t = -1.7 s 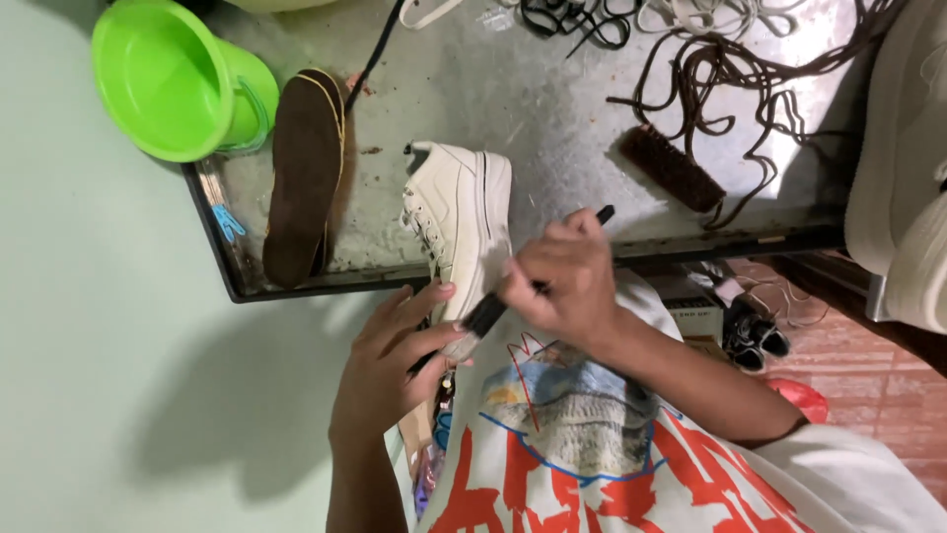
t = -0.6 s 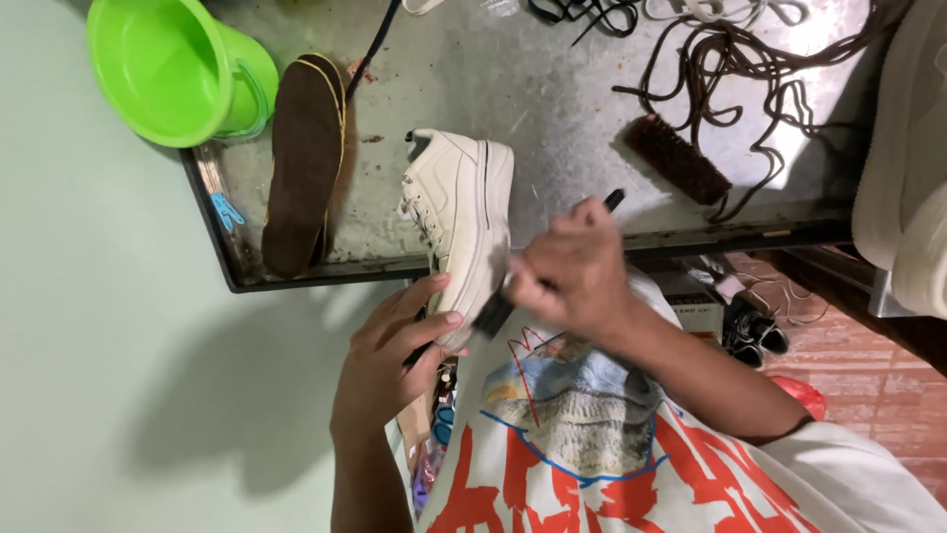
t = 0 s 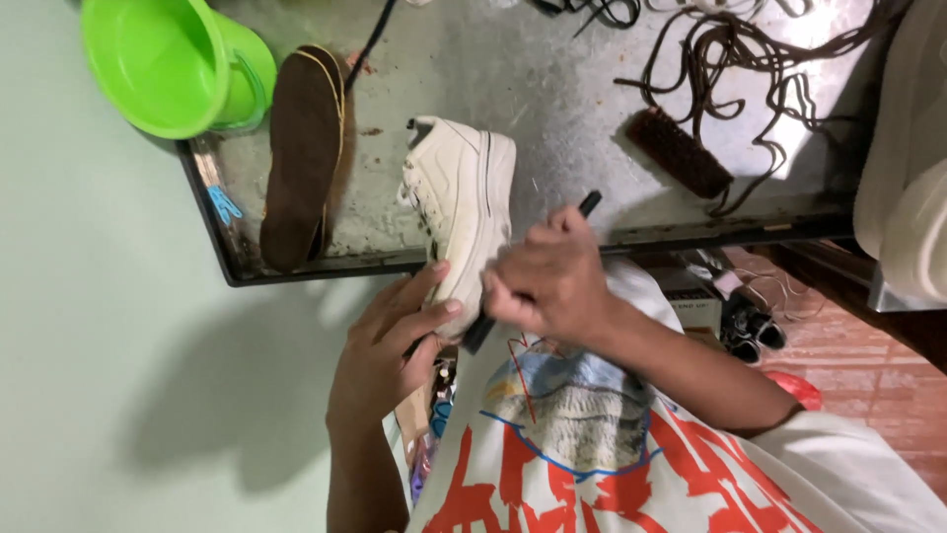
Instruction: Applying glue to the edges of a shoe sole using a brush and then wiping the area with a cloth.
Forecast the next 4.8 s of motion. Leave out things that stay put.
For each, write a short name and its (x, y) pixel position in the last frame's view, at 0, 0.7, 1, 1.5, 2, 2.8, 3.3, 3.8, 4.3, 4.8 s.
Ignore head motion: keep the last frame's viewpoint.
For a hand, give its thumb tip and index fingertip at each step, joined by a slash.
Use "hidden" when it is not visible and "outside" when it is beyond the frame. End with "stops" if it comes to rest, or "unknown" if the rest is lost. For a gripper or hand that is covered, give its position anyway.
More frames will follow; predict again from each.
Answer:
black toothbrush: (533, 272) (569, 234) (552, 244) (550, 244) (559, 227) (543, 222) (527, 236) (540, 199) (543, 187) (542, 175)
left hand: (454, 330)/(460, 305) (448, 322)/(477, 305) (458, 329)/(471, 312) (446, 320)/(467, 307) (438, 319)/(452, 305) (443, 332)/(434, 309) (433, 336)/(420, 316) (422, 333)/(418, 319) (404, 326)/(421, 324) (410, 331)/(426, 326)
right hand: (486, 275)/(516, 299) (534, 218)/(584, 251) (506, 242)/(558, 265) (504, 247)/(537, 269) (532, 210)/(559, 245) (518, 209)/(543, 239) (506, 221)/(526, 254) (517, 186)/(536, 214) (521, 171)/(544, 198) (514, 156)/(521, 184)

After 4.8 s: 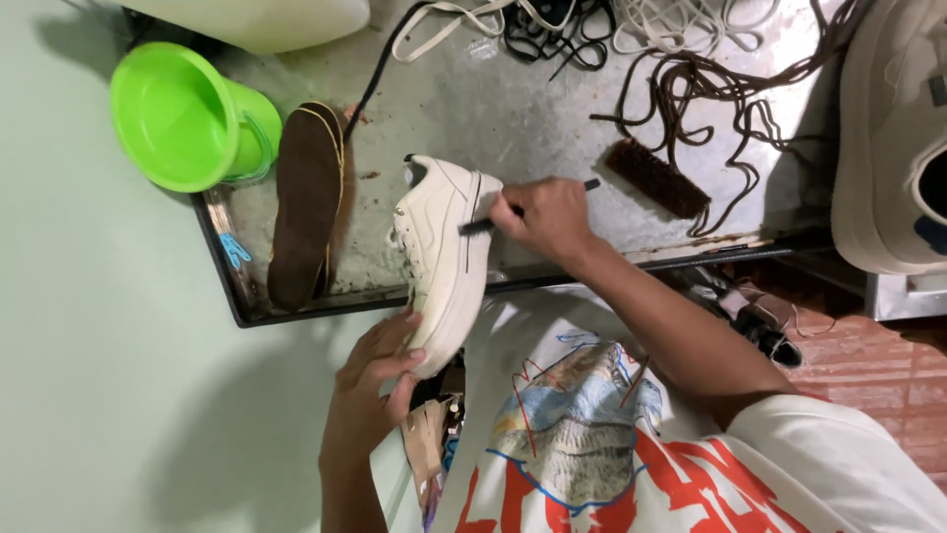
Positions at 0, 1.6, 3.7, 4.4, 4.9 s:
white platform sneaker with black stripe: (445, 255) (430, 214) hidden (457, 228) (467, 227)
black toothbrush: (525, 209) (735, 220) outside (912, 97) (602, 248)
left hand: (406, 361)/(419, 355) (424, 319)/(410, 267) unknown
right hand: (497, 193)/(507, 218) (735, 244)/(729, 215) outside outside (606, 254)/(603, 242)

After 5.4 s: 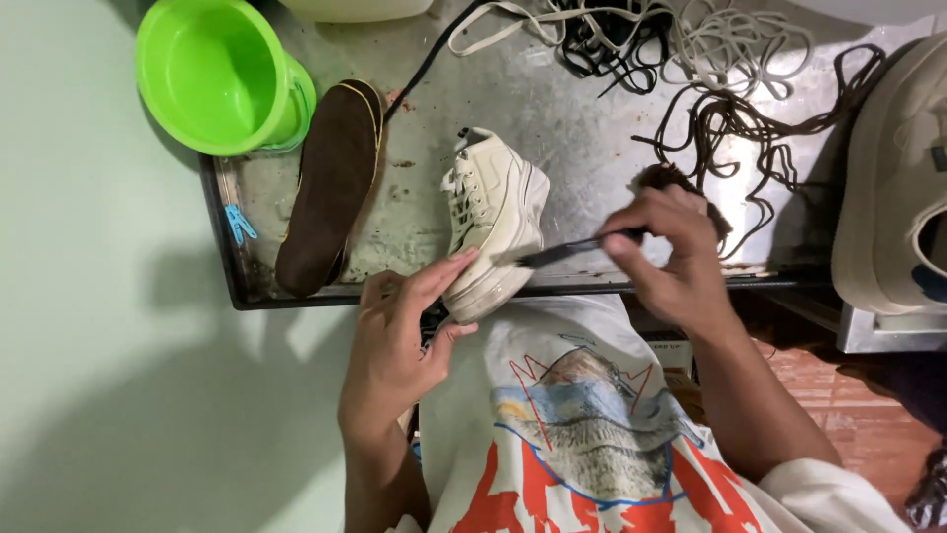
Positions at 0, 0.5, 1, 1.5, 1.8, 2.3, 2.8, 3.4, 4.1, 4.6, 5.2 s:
white platform sneaker with black stripe: (496, 222) (494, 226) (477, 228) (476, 227) (478, 229) (473, 231) (478, 230) (481, 233) (504, 233) (512, 236) (516, 239)
black toothbrush: (599, 241) (571, 242) (573, 219) (561, 229) (563, 232) (565, 201) (536, 232) (571, 197) (540, 264) (563, 253) (570, 266)
left hand: (475, 319)/(462, 253) (453, 326)/(453, 291) (410, 324)/(416, 306) (411, 323)/(408, 303) (419, 328)/(416, 308) (417, 330)/(411, 312) (416, 328)/(417, 312) (425, 330)/(424, 311) (432, 328)/(448, 313) (443, 328)/(467, 314) (445, 336)/(473, 316)
right hand: (597, 238)/(597, 236) (574, 239)/(576, 233) (574, 216)/(579, 214) (559, 227)/(568, 223) (560, 230)/(566, 228) (562, 197)/(574, 195) (530, 232)/(544, 225) (568, 195)/(580, 193) (521, 278)/(540, 262) (562, 260)/(569, 240) (565, 275)/(575, 253)

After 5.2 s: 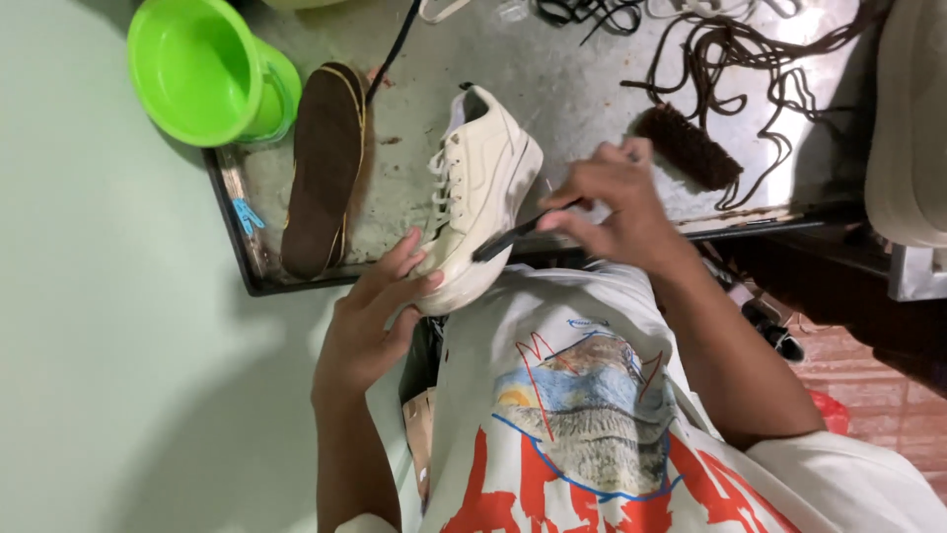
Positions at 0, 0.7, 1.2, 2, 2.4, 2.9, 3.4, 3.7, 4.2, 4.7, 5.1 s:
white platform sneaker with black stripe: (481, 197) (472, 193) (465, 190) (535, 146) (541, 130) (536, 134) (528, 145) (528, 146) (519, 149) (514, 160) (509, 151)
black toothbrush: (543, 221) (536, 212) (579, 138) (695, 176) (698, 110) (674, 117) (711, 65) (704, 70) (638, 138) (668, 102) (660, 141)
left hand: (417, 301)/(443, 279) (412, 296)/(432, 279) (412, 293)/(411, 268) (567, 192)/(572, 127) (587, 208)/(582, 108) (569, 222)/(567, 117) (556, 222)/(568, 134) (549, 226)/(561, 137) (540, 230)/(552, 138) (540, 249)/(549, 170) (557, 250)/(558, 166)
right hand: (537, 230)/(549, 208) (530, 216)/(544, 203) (571, 136)/(587, 136) (656, 154)/(706, 166) (687, 87)/(707, 98) (642, 105)/(679, 113) (701, 34)/(732, 53) (694, 36)/(724, 54) (625, 109)/(647, 125) (657, 70)/(682, 93) (619, 126)/(646, 140)

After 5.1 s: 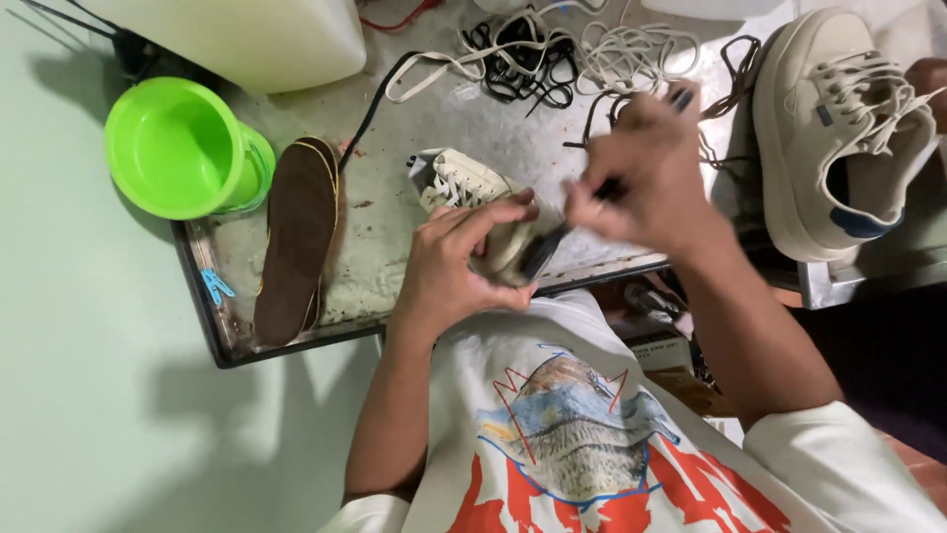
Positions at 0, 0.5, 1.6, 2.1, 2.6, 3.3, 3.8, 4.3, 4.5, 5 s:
white platform sneaker with black stripe: (481, 207) (492, 213) (496, 208) (501, 208) (483, 209) (479, 215) (482, 214) (467, 218) stops
black toothbrush: (604, 192) (614, 160) (619, 138) (603, 142) (601, 183) (602, 165) (568, 216) (578, 197) (570, 195) (562, 206)
left hand: (529, 289)/(524, 217) (535, 291)/(530, 212) (534, 281)/(527, 204) (539, 282)/(520, 220) (530, 284)/(512, 213) (514, 292)/(503, 221) (510, 295)/(501, 226) (496, 297)/(479, 229) (489, 295)/(470, 229) (486, 297)/(478, 232)
right hand: (571, 182)/(592, 192) (590, 143)/(618, 152) (587, 124)/(612, 125) (567, 130)/(598, 140) (566, 178)/(597, 178) (577, 156)/(607, 163) (543, 201)/(577, 210) (554, 185)/(582, 191) (549, 181)/(578, 187) (543, 195)/(569, 201)

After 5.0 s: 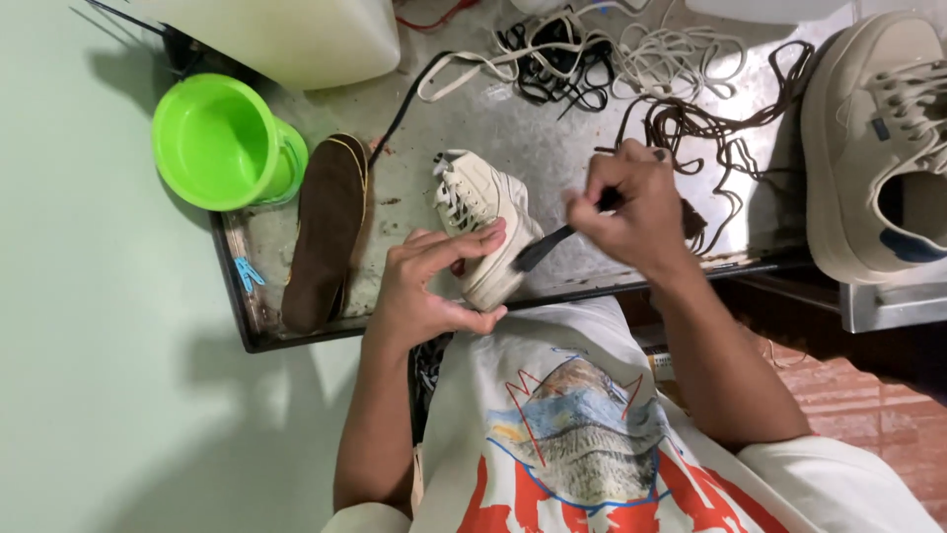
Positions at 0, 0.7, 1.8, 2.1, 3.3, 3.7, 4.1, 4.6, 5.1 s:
white platform sneaker with black stripe: (488, 222) (488, 221) (537, 149) (572, 152) (496, 245) (479, 242) (453, 246) stops
black toothbrush: (589, 216) (593, 187) (606, 199) (629, 209) (580, 261) (549, 261) (529, 233) (537, 206) (564, 180)
left hand: (506, 305)/(502, 241) (497, 304)/(488, 239) (587, 169)/(558, 94) (609, 214)/(594, 123) (482, 329)/(481, 288) (451, 335)/(442, 296) (422, 347)/(400, 312) (410, 352)/(389, 316) (405, 346)/(386, 311)
right hand: (570, 204)/(596, 211) (581, 169)/(604, 181) (617, 215)/(613, 192) (641, 229)/(628, 199) (562, 265)/(584, 263) (531, 260)/(545, 267) (511, 232)/(529, 245) (516, 206)/(542, 209) (551, 182)/(571, 191)

